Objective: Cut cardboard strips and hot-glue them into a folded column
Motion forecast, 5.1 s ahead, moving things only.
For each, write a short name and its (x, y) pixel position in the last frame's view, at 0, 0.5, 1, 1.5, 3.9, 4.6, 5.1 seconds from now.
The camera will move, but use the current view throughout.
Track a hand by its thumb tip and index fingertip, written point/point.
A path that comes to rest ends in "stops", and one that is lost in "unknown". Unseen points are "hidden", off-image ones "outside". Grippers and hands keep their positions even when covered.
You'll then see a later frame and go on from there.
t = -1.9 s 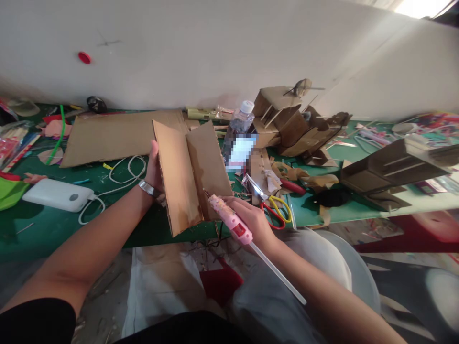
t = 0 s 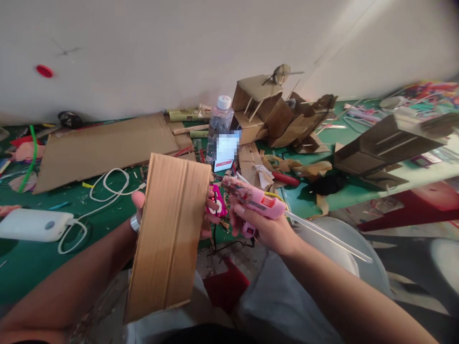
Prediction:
folded brown cardboard piece: (169, 234) (171, 232) (172, 229) (173, 227) (177, 217) outside outside
pink hot glue gun: (257, 200) (262, 200) (263, 201) (264, 200) (262, 197) (283, 198) (278, 213)
left hand: (136, 192)/(209, 192) (128, 210)/(211, 199) (126, 210)/(214, 196) (125, 213)/(208, 199) (141, 183)/(204, 181) unknown
right hand: (232, 206)/(224, 182) (237, 205)/(226, 182) (235, 205)/(224, 182) (236, 205)/(227, 182) (239, 205)/(227, 183) (260, 209)/(254, 198) (266, 231)/(251, 218)

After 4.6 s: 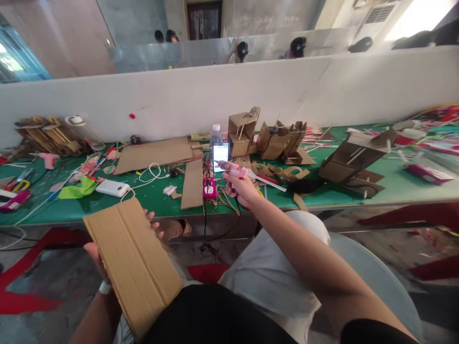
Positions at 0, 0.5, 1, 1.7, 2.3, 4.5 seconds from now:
folded brown cardboard piece: (133, 263) (137, 207) (149, 188) (151, 191) (152, 193) (154, 180)
pink hot glue gun: (237, 171) (232, 177) (226, 166) (209, 167) (201, 174) (199, 165)
left hand: (86, 249)/(134, 211) (90, 184)/(134, 163) (121, 167)/(158, 157) unknown
right hand: (222, 173)/(224, 173) (221, 180)/(222, 184) (212, 174)/(215, 172) (199, 173)/(201, 178) (192, 182)/(197, 188) (194, 167)/(195, 173)

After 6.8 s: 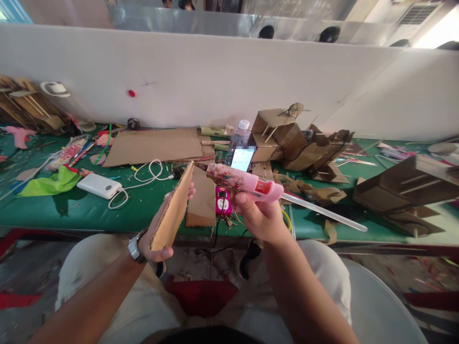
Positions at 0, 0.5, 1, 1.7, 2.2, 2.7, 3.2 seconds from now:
folded brown cardboard piece: (173, 208) (172, 207) (169, 206) (171, 207) (178, 213) (179, 215) (180, 217)
pink hot glue gun: (245, 183) (243, 183) (252, 186) (253, 191) stops
left hand: (174, 257)/(185, 188) (172, 258)/(184, 189) (174, 254)/(184, 185) (188, 220)/(193, 191) (175, 266)/(186, 194) (175, 268)/(189, 194) (174, 273)/(188, 194)
right hand: (232, 196)/(218, 177) (230, 198)/(219, 174) (226, 198)/(221, 169) (221, 202)/(219, 177) (221, 204)/(216, 179) (221, 200)/(216, 180) (222, 197)/(216, 181)

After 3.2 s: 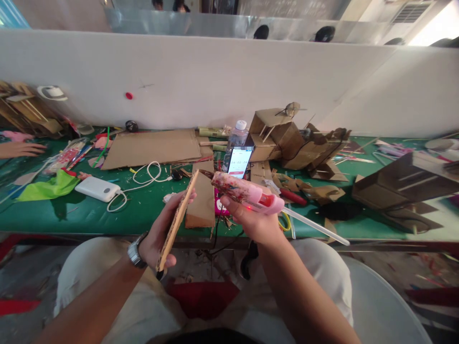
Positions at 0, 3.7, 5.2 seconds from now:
folded brown cardboard piece: (178, 219) (171, 211) (171, 210)
pink hot glue gun: (247, 193) (243, 193) (241, 182)
left hand: (173, 275)/(186, 196) (173, 258)/(182, 191) (174, 255)/(184, 189)
right hand: (219, 198)/(212, 181) (219, 201)/(211, 181) (224, 188)/(221, 163)

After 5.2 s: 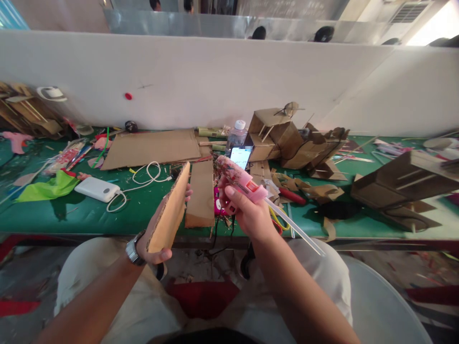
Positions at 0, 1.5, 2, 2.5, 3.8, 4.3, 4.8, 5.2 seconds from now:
folded brown cardboard piece: (170, 209) (172, 210) (174, 212) (176, 214) (160, 204) (147, 161) (164, 181) (170, 193)
pink hot glue gun: (240, 181) (239, 194) (239, 197) (245, 194) (239, 193) (250, 185) (240, 191) (236, 194)
right hand: (223, 187)/(220, 162) (254, 200)/(211, 183) (206, 211)/(213, 198) (216, 197)/(213, 198) (215, 199)/(208, 179) (225, 190)/(214, 168) unknown

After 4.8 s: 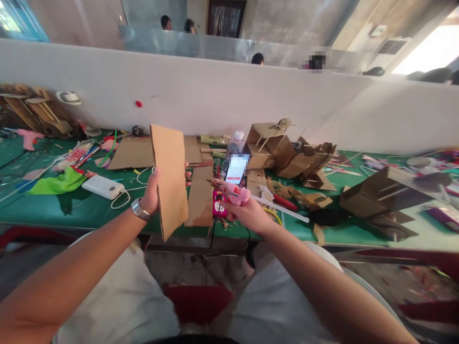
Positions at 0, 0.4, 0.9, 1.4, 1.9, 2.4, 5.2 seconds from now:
folded brown cardboard piece: (171, 180) (176, 190) (181, 201) (183, 197) (181, 199) (178, 196) (186, 201)
pink hot glue gun: (237, 191) (233, 194) (225, 197) (223, 199) (225, 197) (223, 198) hidden
left hand: (156, 166)/(185, 164) (157, 164)/(193, 169) (166, 173)/(198, 177) (171, 180)/(197, 180) (164, 177)/(198, 177) (162, 175)/(197, 176) (169, 195)/(199, 195)

